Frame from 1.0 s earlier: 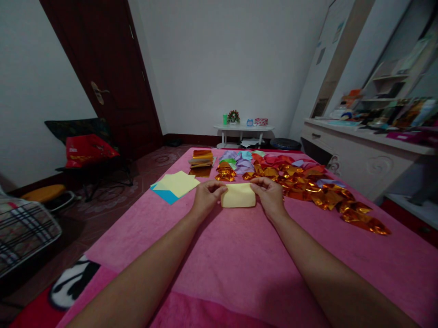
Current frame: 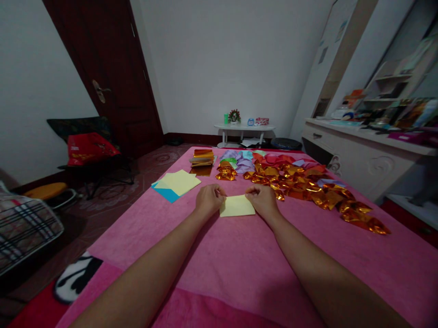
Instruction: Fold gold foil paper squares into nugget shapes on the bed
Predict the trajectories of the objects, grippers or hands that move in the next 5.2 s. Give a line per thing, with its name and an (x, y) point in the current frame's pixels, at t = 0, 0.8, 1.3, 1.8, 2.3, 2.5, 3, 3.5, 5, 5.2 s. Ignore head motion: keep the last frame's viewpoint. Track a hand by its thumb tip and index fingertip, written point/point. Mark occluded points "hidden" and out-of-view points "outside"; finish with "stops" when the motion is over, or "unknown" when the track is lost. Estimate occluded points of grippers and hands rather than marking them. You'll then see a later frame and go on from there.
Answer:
pale yellow folded paper sheet: (237, 205) (236, 206) (237, 207) (236, 201) (237, 206) (238, 206) (235, 200) (236, 200) (237, 178) (242, 180)
left hand: (223, 197)/(224, 196) (235, 197)/(223, 197) (235, 200)/(231, 200) (231, 190)/(231, 191) (236, 193)/(237, 194) (235, 193)/(237, 194) (229, 189)/(228, 191) (229, 188)/(222, 191) (233, 189)/(229, 197) (221, 176)/(226, 187)
right hand: (248, 194)/(246, 193) (249, 197)/(243, 196) (247, 192)/(242, 188) (248, 190)/(242, 189) (238, 194)/(236, 193) (238, 193)/(239, 195) (246, 191)/(242, 191) (248, 189)/(249, 193) (245, 181)/(246, 187) (249, 180)/(252, 188)

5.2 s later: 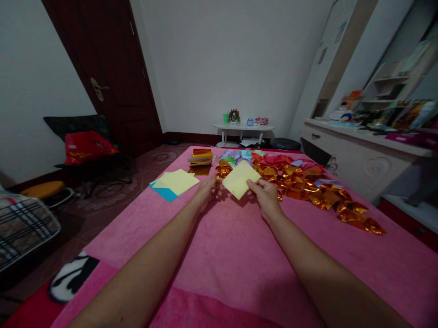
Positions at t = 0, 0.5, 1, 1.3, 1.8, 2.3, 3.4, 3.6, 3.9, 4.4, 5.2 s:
pale yellow folded paper sheet: (241, 179) (235, 183) stops
left hand: (220, 176)/(224, 187) (230, 187)/(224, 194) (225, 185)/(221, 174) (227, 185)/(225, 179) (227, 187)/(225, 191) (226, 186)/(225, 186) (227, 185)/(225, 192) (227, 185)/(226, 191) (228, 186)/(227, 192) (229, 189)/(228, 192) (229, 190)/(224, 193)
right hand: (247, 180)/(251, 188) (248, 183)/(250, 180) (249, 185)/(252, 181) (249, 184)/(251, 179) (248, 183)/(250, 178) (243, 186)/(245, 189) (242, 188)/(242, 185) (240, 189)/(242, 190) stops

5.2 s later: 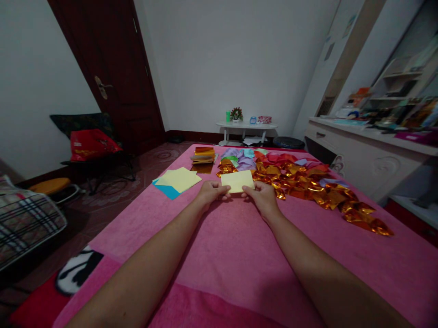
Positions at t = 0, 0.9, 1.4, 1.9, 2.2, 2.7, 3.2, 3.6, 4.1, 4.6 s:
pale yellow folded paper sheet: (237, 182) (237, 182) (236, 182) (238, 177) (237, 176) (237, 177) (246, 175) (248, 175) (246, 176) (239, 173)
left hand: (231, 188)/(227, 191) (233, 190)/(221, 189) (235, 192)/(224, 179) (231, 185)/(220, 175) (229, 181)/(222, 176) (222, 175)/(222, 180) (241, 191)/(238, 194) (242, 191)/(238, 194) (242, 189)/(239, 192) (237, 186)/(232, 193)
right hand: (242, 187)/(246, 189) (242, 187)/(246, 190) (241, 187)/(246, 190) (238, 188)/(244, 189) (235, 190)/(242, 194) (235, 190)/(241, 193) (250, 181)/(255, 180) (243, 185)/(242, 192) (241, 187)/(242, 187) (263, 176)/(258, 182)

